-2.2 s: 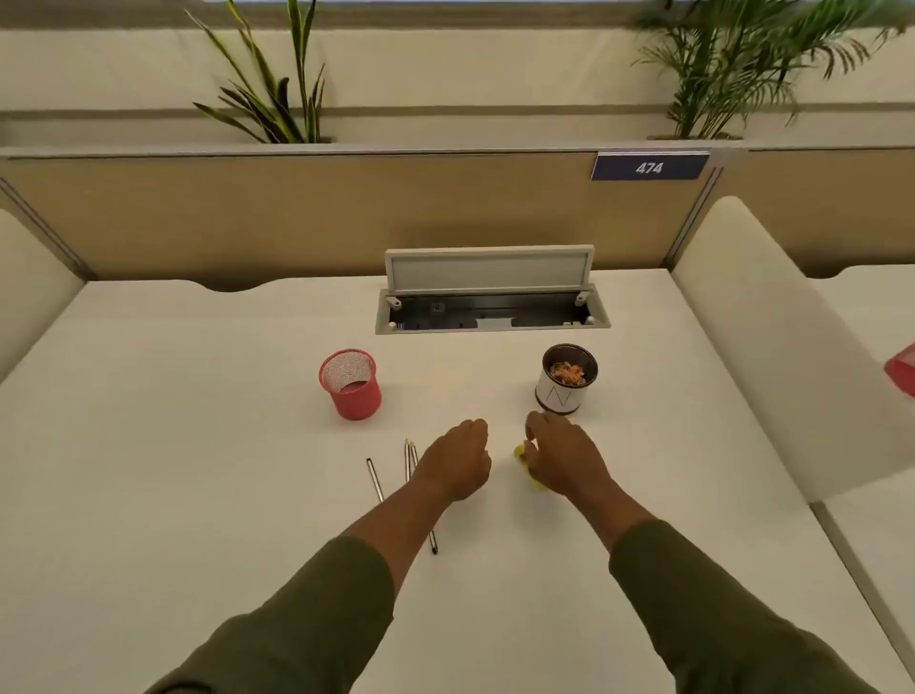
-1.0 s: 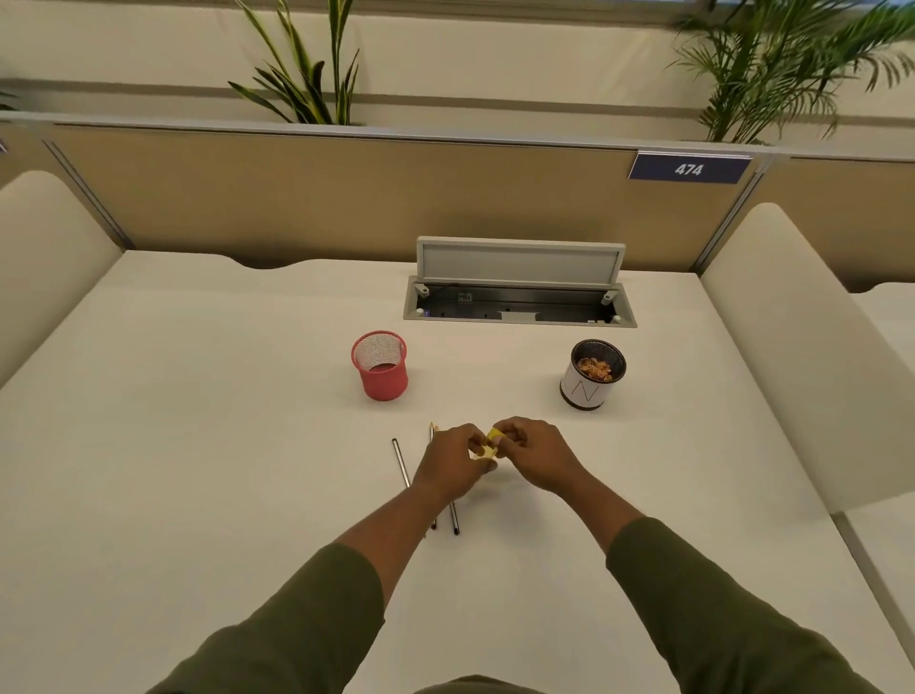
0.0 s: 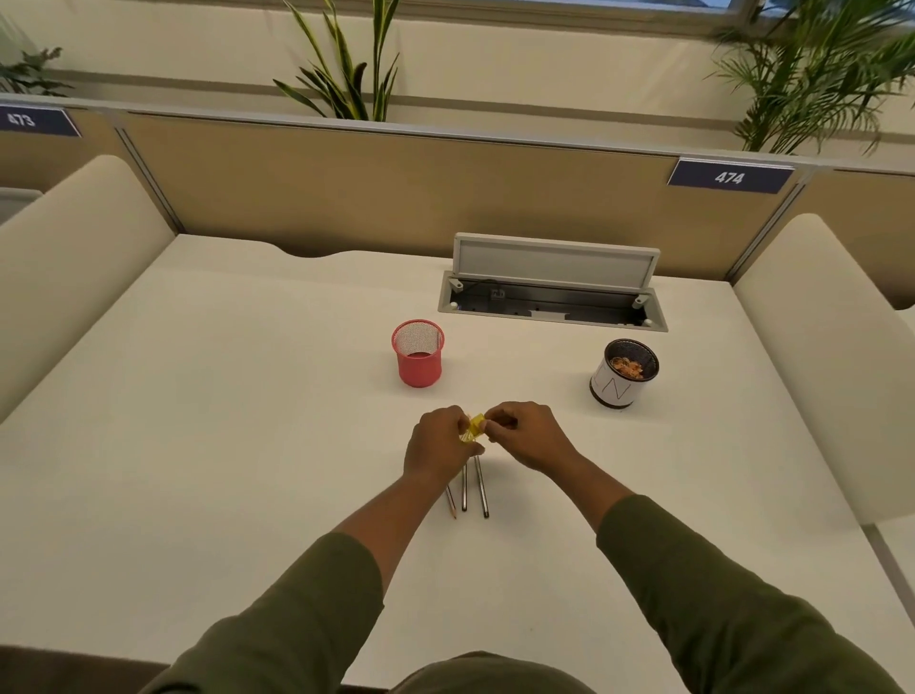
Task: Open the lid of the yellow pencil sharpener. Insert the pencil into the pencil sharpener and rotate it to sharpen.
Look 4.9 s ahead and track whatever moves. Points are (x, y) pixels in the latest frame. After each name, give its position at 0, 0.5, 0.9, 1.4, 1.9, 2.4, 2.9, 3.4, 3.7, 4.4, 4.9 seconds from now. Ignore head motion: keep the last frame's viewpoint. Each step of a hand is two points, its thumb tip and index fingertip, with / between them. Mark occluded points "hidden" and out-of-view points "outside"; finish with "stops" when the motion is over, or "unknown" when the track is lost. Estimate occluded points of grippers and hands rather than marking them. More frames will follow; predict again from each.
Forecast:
yellow pencil sharpener: (473, 428) (460, 428) (429, 434) (435, 427) (459, 431) (462, 422) (472, 423) (475, 413) (474, 419) (476, 417) (482, 414)
silver and black pencil: (480, 482) (480, 482) (478, 466) (501, 420) (507, 437) (524, 433) (530, 439) (533, 435) (529, 439) (533, 438) (538, 443)
left hand: (485, 448)/(467, 432) (452, 450)/(453, 431) (427, 457)/(423, 437) (434, 448)/(428, 430) (450, 450)/(457, 433) (443, 431)/(448, 420) (454, 426)/(464, 421) (458, 419)/(466, 405) (453, 423)/(460, 417) (456, 419)/(464, 412) (459, 414)/(474, 406)
right hand: (485, 421)/(483, 422) (481, 411)/(471, 420) (473, 450)/(488, 451) (506, 425)/(505, 428) (524, 440)/(507, 426) (537, 440)/(534, 431) (545, 447)/(561, 457) (546, 445)/(548, 459) (547, 450)/(554, 450) (552, 453)/(563, 464) (552, 448)/(552, 467)

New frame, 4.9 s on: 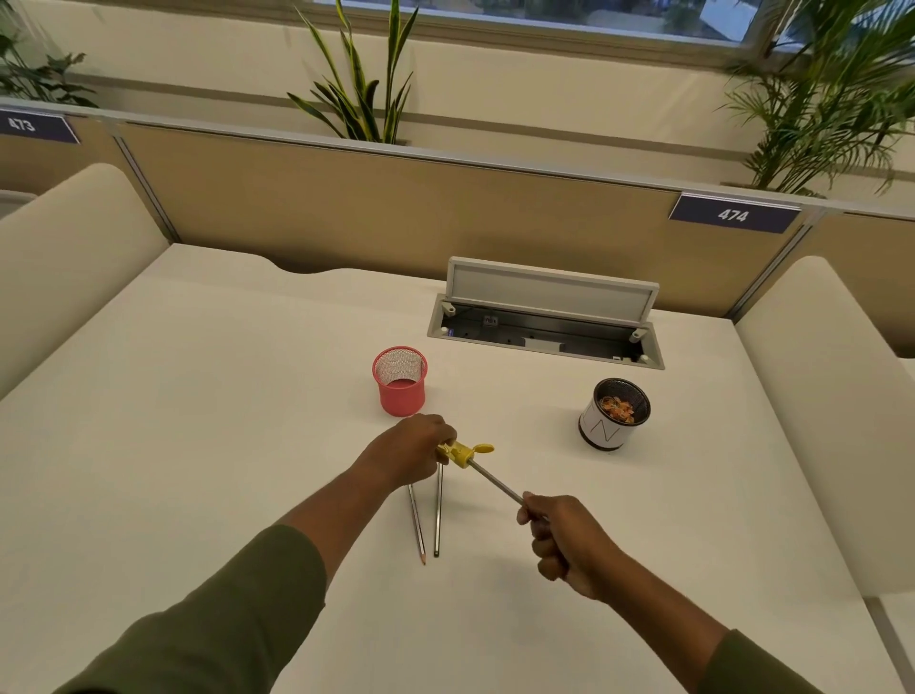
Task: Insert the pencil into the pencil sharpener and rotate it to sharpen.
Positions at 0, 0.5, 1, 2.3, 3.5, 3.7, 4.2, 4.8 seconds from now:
right hand: (528, 498)/(526, 520) (523, 499)/(537, 531) (531, 505)/(541, 510) (527, 504)/(523, 525) (528, 509)/(540, 526) (536, 493)/(536, 516) (540, 508)/(548, 501) (532, 497)/(539, 507)

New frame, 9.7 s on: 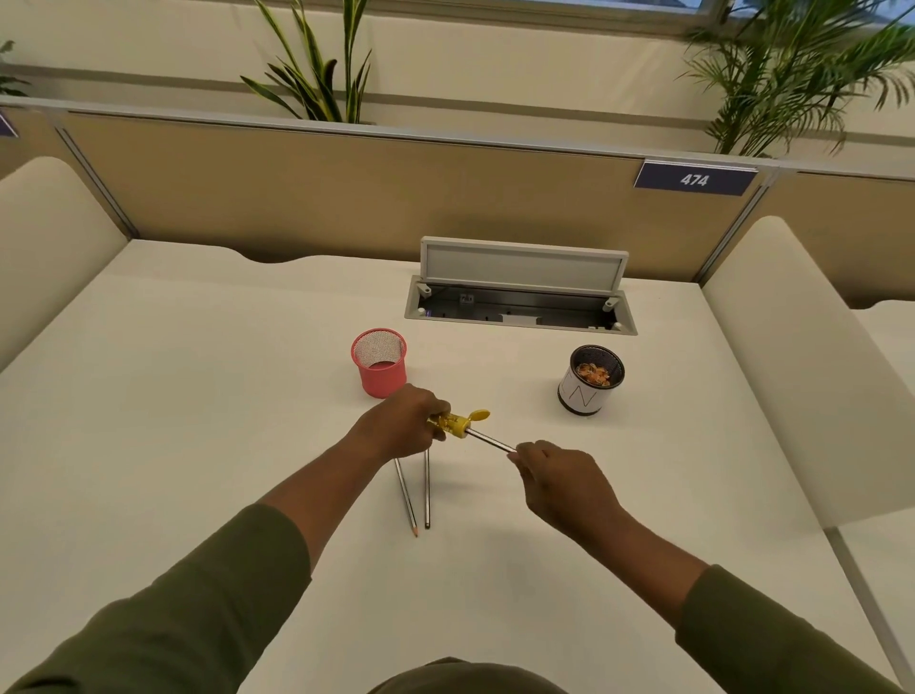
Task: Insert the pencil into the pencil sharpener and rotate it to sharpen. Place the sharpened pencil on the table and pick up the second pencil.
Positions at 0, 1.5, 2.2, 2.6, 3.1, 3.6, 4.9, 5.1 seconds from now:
yellow pencil sharpener: (455, 424) (453, 422) (447, 426) (442, 420) (429, 422) (413, 417) (428, 412) (444, 417)
silver and black pencil: (505, 448) (499, 448) (494, 460) (499, 464) (519, 468) (511, 472) (513, 479) (513, 479)
silver and black pencil: (427, 479) (427, 479) (427, 479) (427, 479) (427, 479) (427, 479) (495, 444) (496, 451)
left hand: (431, 430)/(444, 420) (429, 427)/(443, 419) (430, 427)/(441, 420) (418, 431)/(431, 419) (415, 445)/(429, 433) (405, 441)/(412, 428) (416, 428)/(422, 412) (429, 432)/(439, 414)
right hand: (517, 457)/(531, 475) (507, 450)/(522, 479) (509, 460)/(511, 478) (516, 462)/(506, 499) (526, 486)/(519, 492) (520, 485)/(522, 490) (512, 460)/(504, 448) (520, 462)/(515, 445)

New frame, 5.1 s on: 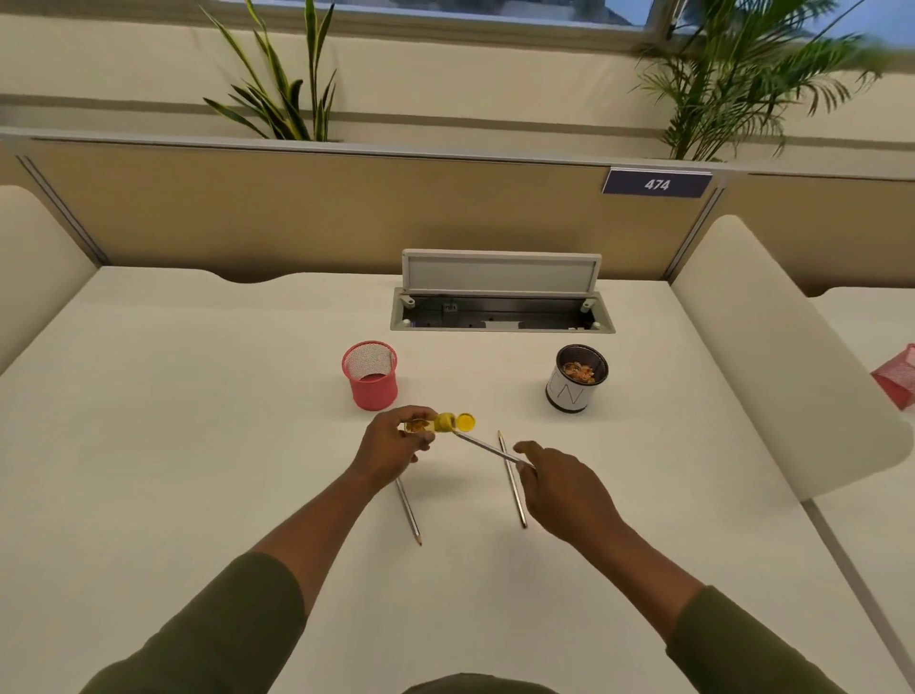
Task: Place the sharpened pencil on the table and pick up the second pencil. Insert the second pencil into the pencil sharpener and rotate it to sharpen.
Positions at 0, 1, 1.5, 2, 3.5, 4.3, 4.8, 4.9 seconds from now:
left hand: (428, 438)/(437, 419) (424, 435)/(433, 430) (408, 425)/(427, 418) (407, 427)/(427, 417) stops
right hand: (520, 460)/(513, 444) (536, 459)/(537, 447) (516, 442)/(513, 463) (521, 452)/(530, 455) (526, 459)/(539, 465) (526, 460)/(536, 461) (521, 449)/(521, 470) (517, 448)/(512, 472)

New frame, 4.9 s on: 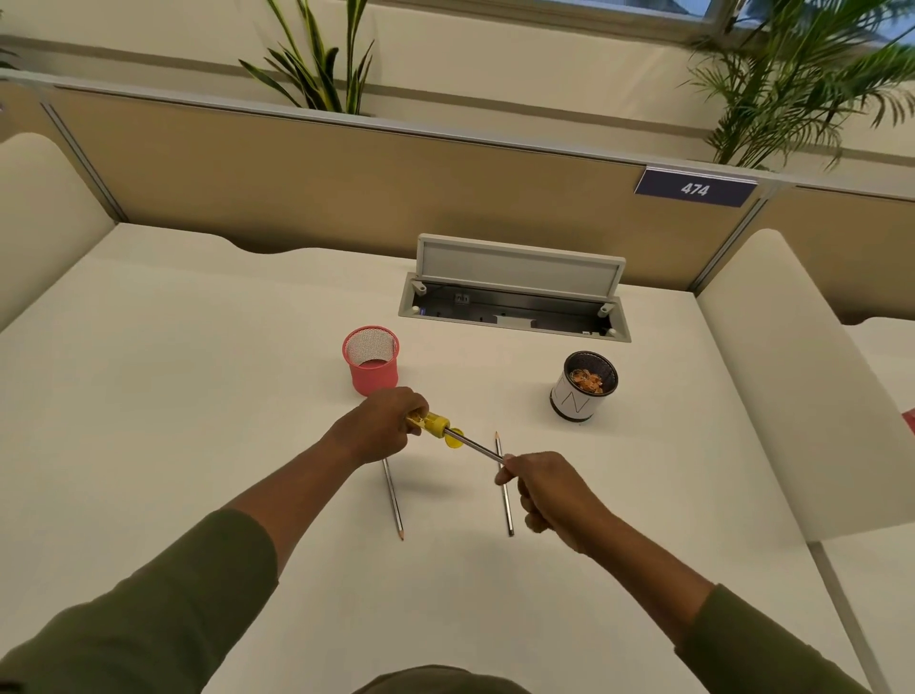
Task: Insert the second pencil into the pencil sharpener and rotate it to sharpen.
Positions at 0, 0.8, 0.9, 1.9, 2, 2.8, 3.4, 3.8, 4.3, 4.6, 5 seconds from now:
yellow pencil sharpener: (435, 425) (437, 427) (437, 425) (438, 421) (441, 424) (444, 424) (440, 418) (443, 418) (442, 418) (439, 418) (422, 407)
left hand: (405, 426)/(421, 419) (401, 429)/(423, 418) (402, 427)/(424, 417) (405, 421)/(428, 411) (407, 423)/(430, 414) (412, 425)/(430, 418) (408, 418)/(427, 411) (410, 415)/(432, 412) (416, 413)/(433, 403) (415, 410)/(432, 400) (393, 417)/(416, 396)
right hand: (509, 457)/(501, 482) (515, 458)/(512, 480) (512, 458)/(507, 484) (508, 467)/(516, 468) (512, 466)/(521, 463) (516, 463)/(527, 467) (509, 447)/(500, 478) (508, 461)/(515, 468) (504, 466)/(513, 481) (503, 463)/(504, 487) (510, 465)/(500, 504)

